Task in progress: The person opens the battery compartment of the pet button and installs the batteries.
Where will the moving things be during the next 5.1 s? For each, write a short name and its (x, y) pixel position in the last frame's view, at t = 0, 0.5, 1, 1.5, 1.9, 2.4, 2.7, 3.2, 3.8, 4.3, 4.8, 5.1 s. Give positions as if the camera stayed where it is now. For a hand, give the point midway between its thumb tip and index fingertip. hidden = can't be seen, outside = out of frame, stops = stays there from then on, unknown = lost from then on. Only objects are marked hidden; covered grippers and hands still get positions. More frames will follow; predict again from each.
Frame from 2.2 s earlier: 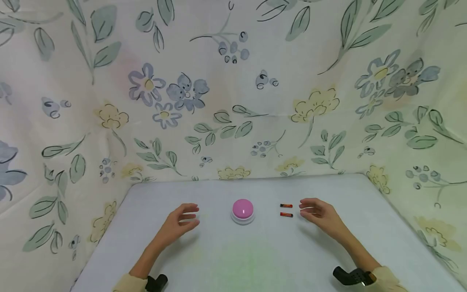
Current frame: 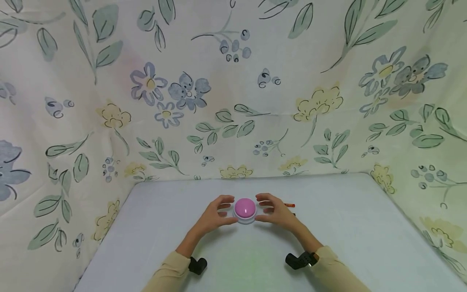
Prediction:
pink and white pet button: (245, 210) (245, 211) (246, 210) (245, 208) (246, 206) (248, 206) stops
left hand: (235, 210) (239, 208) (242, 210) (243, 209) (245, 207) (246, 205) (246, 205) (244, 204) (246, 201) stops

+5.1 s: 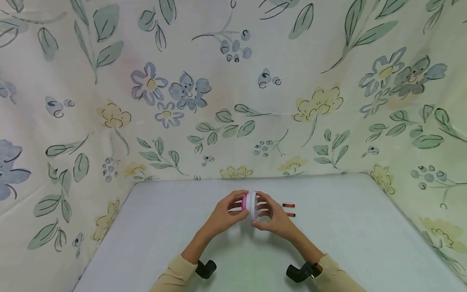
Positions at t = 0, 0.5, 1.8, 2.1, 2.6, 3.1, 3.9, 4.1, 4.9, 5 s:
pink and white pet button: (250, 204) (253, 206) (253, 210) (254, 212) (252, 214) stops
left hand: (248, 203) (249, 206) (248, 212) (248, 214) (248, 217) (246, 217) (248, 216) stops
right hand: (253, 208) (255, 209) (258, 212) (260, 214) (258, 217) (258, 217) (254, 217) (253, 217) stops

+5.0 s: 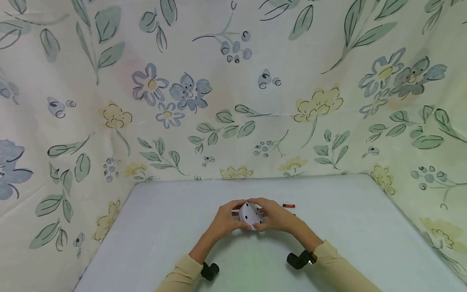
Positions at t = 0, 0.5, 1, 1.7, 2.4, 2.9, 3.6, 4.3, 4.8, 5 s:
white battery cover: (252, 218) (252, 217) (252, 218) (252, 218) (252, 219) (252, 218) (252, 217) (267, 210) (284, 214) (290, 216)
right hand: (250, 215) (250, 214) (251, 215) (251, 216) (251, 217) (251, 218) (256, 218) (271, 214) (289, 218) (295, 220)

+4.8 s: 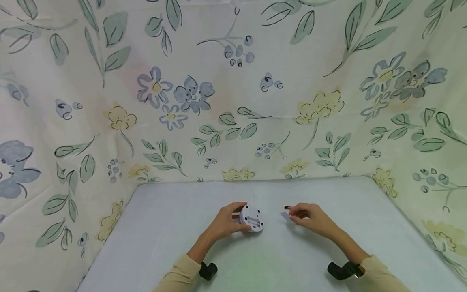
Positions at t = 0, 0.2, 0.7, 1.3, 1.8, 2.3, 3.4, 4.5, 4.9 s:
white battery cover: (286, 216) (292, 217) (302, 224) (298, 232) stops
right hand: (290, 219) (297, 222) (308, 229) (307, 230) (308, 215) (302, 207) (296, 210) (296, 206) (290, 205)

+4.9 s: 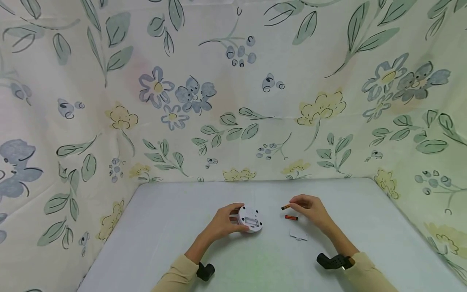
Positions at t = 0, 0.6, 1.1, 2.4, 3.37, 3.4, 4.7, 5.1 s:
red and black battery: (287, 207) (279, 210) (271, 210) (255, 220) (248, 221) stops
right hand: (291, 206) (284, 209) (275, 209) (258, 220) (251, 223) (251, 223) (251, 216) (251, 216)

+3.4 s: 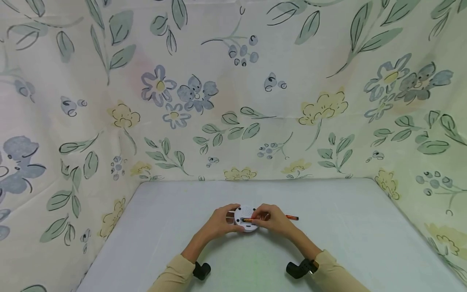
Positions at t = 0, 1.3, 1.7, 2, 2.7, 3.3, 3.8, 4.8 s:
right hand: (252, 222) (252, 215) (252, 216) (251, 215) (263, 208) (285, 202) (293, 209) (295, 221)

